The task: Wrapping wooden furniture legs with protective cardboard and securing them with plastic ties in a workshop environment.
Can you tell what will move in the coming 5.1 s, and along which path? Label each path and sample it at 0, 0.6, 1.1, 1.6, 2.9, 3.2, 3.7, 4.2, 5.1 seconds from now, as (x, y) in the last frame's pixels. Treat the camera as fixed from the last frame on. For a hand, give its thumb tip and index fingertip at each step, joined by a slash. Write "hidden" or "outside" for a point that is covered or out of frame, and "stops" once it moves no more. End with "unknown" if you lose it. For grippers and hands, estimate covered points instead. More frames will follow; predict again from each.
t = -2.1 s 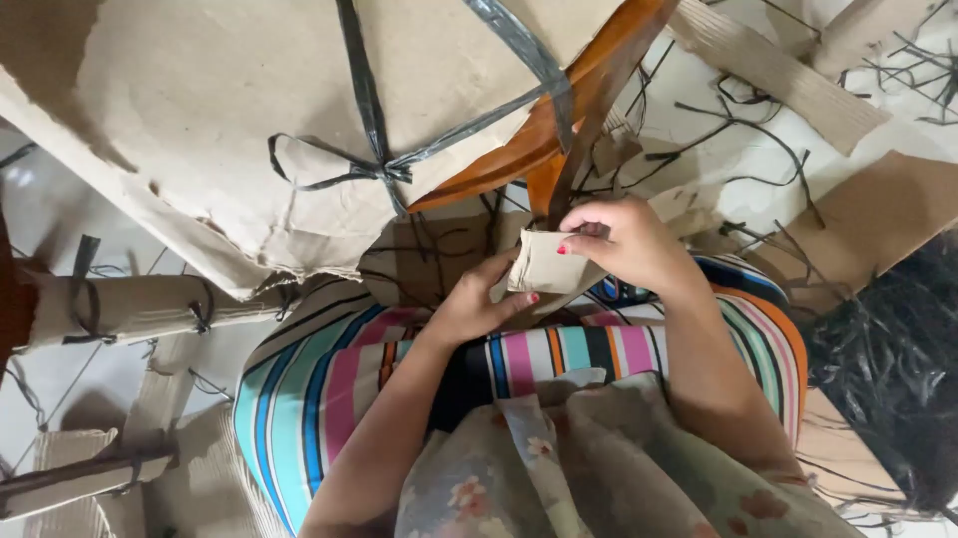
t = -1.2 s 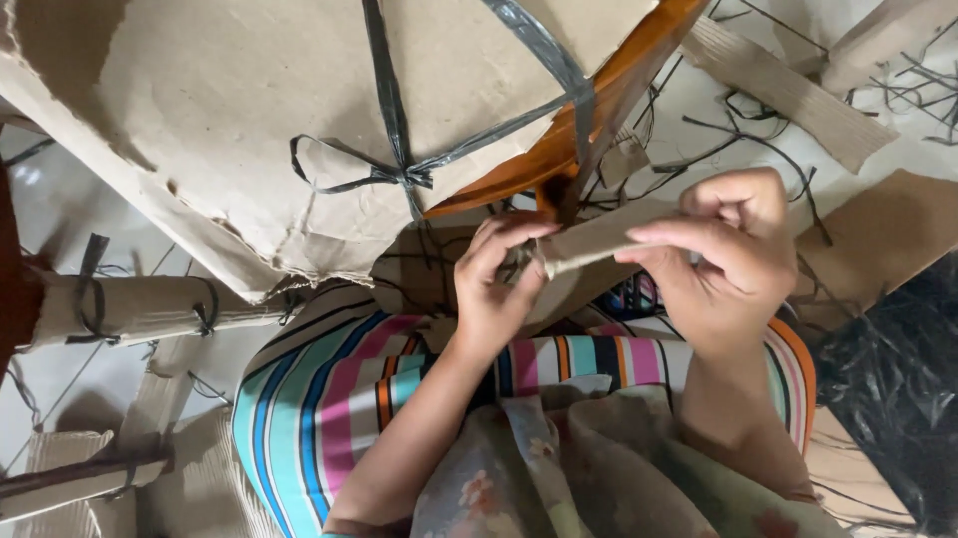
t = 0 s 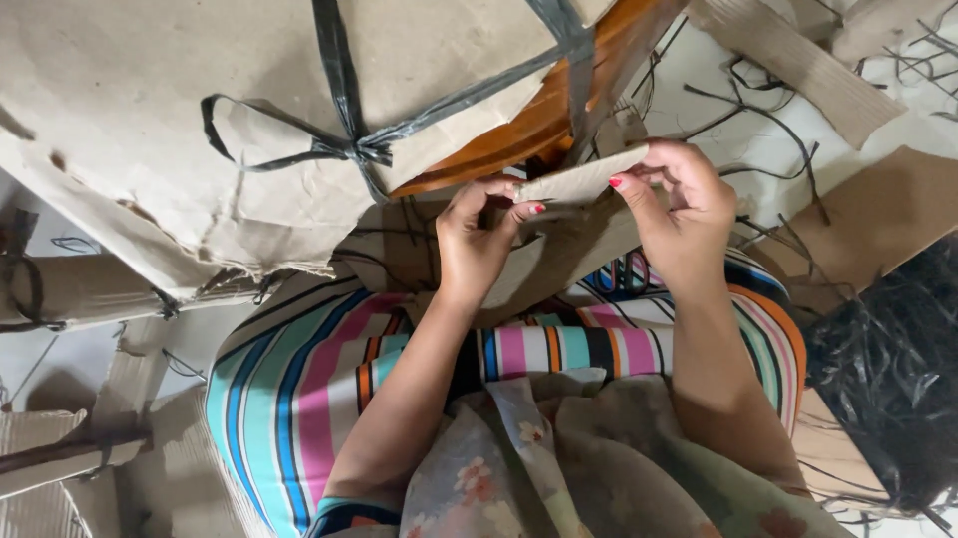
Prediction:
corrugated cardboard strip: (581, 179) (573, 189) (582, 196) (583, 171) (590, 174) (584, 178) (595, 168) (588, 147) (574, 155)
black plastic tie: hidden hidden hidden hidden (505, 279) (643, 197) (635, 175) (635, 119) (625, 155)
left hand: (541, 206)/(516, 194) (543, 222)/(490, 185) (531, 211)/(520, 210) (529, 207)/(516, 199) (531, 199)/(520, 192) (528, 206)/(520, 192) (543, 201)/(529, 204) (539, 199)/(525, 198) (521, 182)/(511, 194)
right hand: (614, 173)/(632, 156) (595, 267)/(603, 259) (479, 270)/(487, 268) (645, 225)/(644, 221) (527, 279)/(528, 271) (694, 248)/(689, 233) (633, 188)/(637, 186) (636, 139)/(643, 116) (614, 158)/(628, 108)

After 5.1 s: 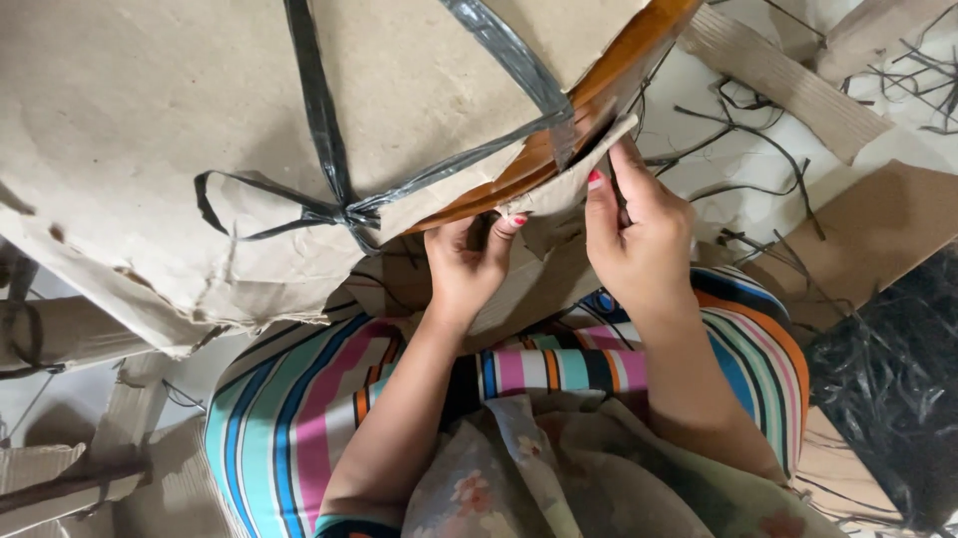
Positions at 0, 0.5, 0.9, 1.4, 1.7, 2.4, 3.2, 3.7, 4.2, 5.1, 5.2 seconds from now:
black plastic tie: (614, 179) (607, 175) (615, 158) (616, 159) (607, 174) (531, 199) (549, 194) (548, 210) (560, 216) (574, 200) (578, 203)
left hand: (517, 206)/(508, 218) (518, 200)/(500, 214) (516, 198)/(532, 174) (483, 190)/(476, 183) (491, 192)/(476, 184) (509, 197)/(502, 198) (539, 190)/(517, 217) (541, 208)/(542, 215) (550, 218)/(548, 225) (571, 209)/(560, 202) (570, 210)/(567, 206)
right hand: (604, 183)/(615, 136) (520, 191)/(563, 156) (554, 205)/(570, 161) (542, 200)/(567, 164) (529, 186)/(593, 122) (547, 198)/(522, 186) (549, 196)/(559, 203) (561, 186)/(558, 195) (585, 187)/(579, 206) (575, 202)/(570, 219) (566, 202)/(559, 215)

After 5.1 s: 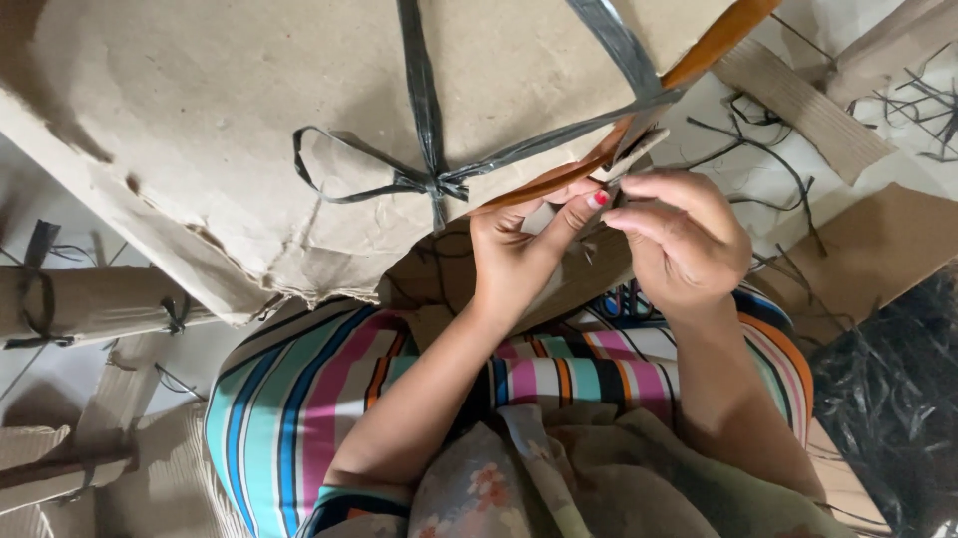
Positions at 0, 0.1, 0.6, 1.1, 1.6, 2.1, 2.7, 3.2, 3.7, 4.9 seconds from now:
black plastic tie: (611, 194) (615, 198) (618, 199) (590, 192) (597, 205) (598, 196) (607, 185) (604, 189) (603, 182) (613, 205)
left hand: (604, 203)/(594, 196) (603, 205)/(601, 200) (608, 203)/(614, 196) (583, 222)/(577, 200) (601, 219)/(602, 217) (573, 204)/(584, 203) (559, 204)/(574, 213) (569, 197)/(589, 222) (546, 196)/(572, 205) (592, 198)/(610, 211)
right hand: (615, 195)/(608, 212) (607, 195)/(599, 208) (614, 190)/(615, 215) (612, 187)/(597, 195) (613, 198)/(607, 202) (603, 205)/(641, 207) (666, 165)/(681, 170) (624, 216)/(636, 242) (625, 190)/(638, 207) (606, 199)/(634, 211)

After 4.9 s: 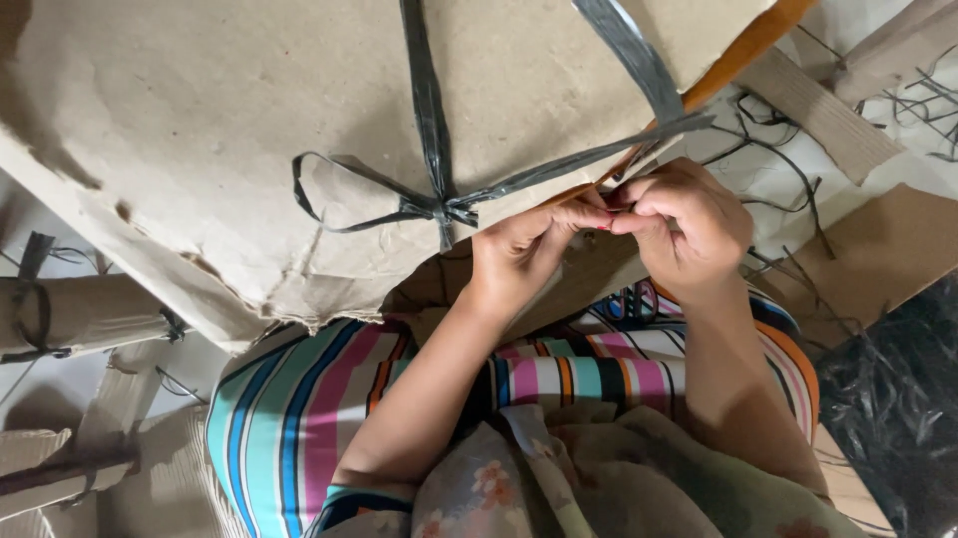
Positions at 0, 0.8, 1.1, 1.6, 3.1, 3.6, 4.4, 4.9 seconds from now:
black plastic tie: (614, 209) (612, 208) (608, 202) (628, 206) hidden hidden (630, 213) (629, 231)
left hand: (592, 203)/(611, 215) (579, 212)/(591, 209) (575, 205)/(585, 199) (567, 191)/(614, 187) (562, 209)/(607, 192) (566, 192)/(619, 178) (559, 183)/(623, 180) (602, 209)/(601, 168)
right hand: (607, 204)/(634, 215) (615, 203)/(637, 217) (612, 192)/(631, 203) (640, 201)/(662, 213) (613, 220)/(619, 222) (624, 187)/(641, 185) (625, 197)/(649, 186) (609, 212)/(625, 202)

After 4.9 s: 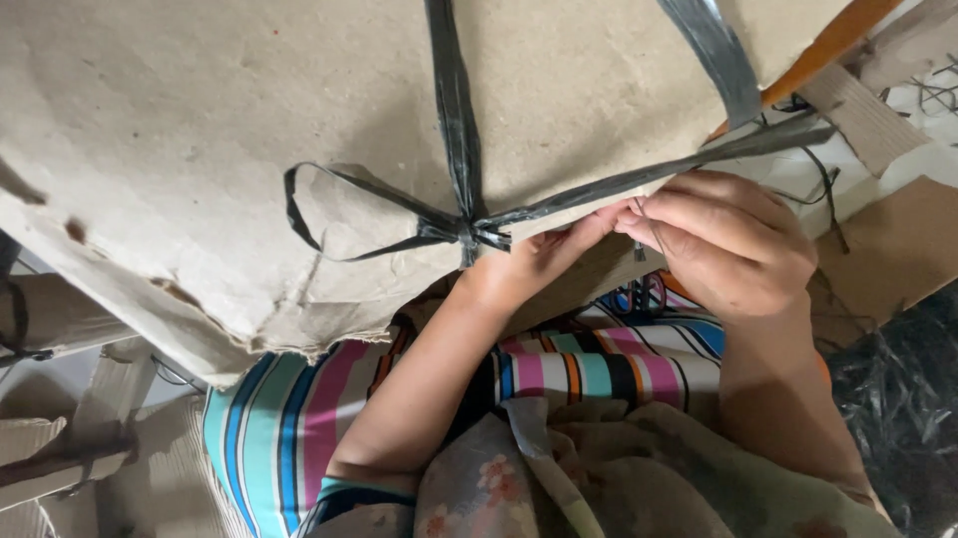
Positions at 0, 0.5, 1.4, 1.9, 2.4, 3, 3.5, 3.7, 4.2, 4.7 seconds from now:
black plastic tie: (638, 232) (637, 222) (636, 205) (629, 211) (635, 214) (629, 210) (623, 213) (626, 213) stops
left hand: (607, 205)/(609, 162) (563, 185)/(623, 168) (554, 182)/(619, 170) (548, 179)/(611, 172) (614, 232)/(614, 202) (608, 227)/(609, 202) (543, 187)/(603, 180) (542, 183)/(614, 174) (542, 189)/(598, 179) (543, 184)/(612, 172)
right hand: (619, 212)/(637, 203) (637, 196)/(641, 195) (650, 187)/(649, 188) (646, 212)/(647, 194) (647, 215)/(637, 205) (645, 221)/(641, 202) (636, 230)/(645, 204) (642, 226)/(648, 202) (659, 217)/(651, 194) (643, 218)/(634, 201)

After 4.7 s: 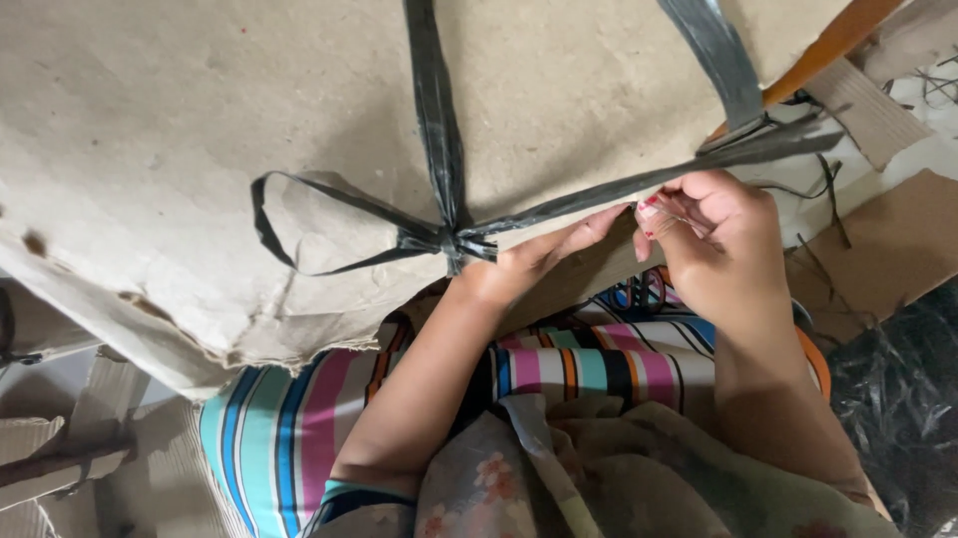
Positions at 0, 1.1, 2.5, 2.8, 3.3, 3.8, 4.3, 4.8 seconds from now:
black plastic tie: (636, 206) (630, 200) (624, 195) (626, 200) (628, 197) (625, 192) (589, 183) (589, 183)
left hand: (546, 181)/(616, 168) (582, 206)/(589, 184) (617, 212)/(604, 193) (613, 212)/(607, 196) (609, 216)/(596, 198) (607, 209)/(604, 194) (503, 290)/(503, 265) (500, 362)/(498, 369)
right hand: (648, 215)/(640, 198) (662, 208)/(651, 188) (642, 201)/(648, 180) (647, 207)/(650, 185) (649, 220)/(654, 189) (655, 196)/(658, 175) (641, 267)/(630, 250) (519, 314)/(516, 310)

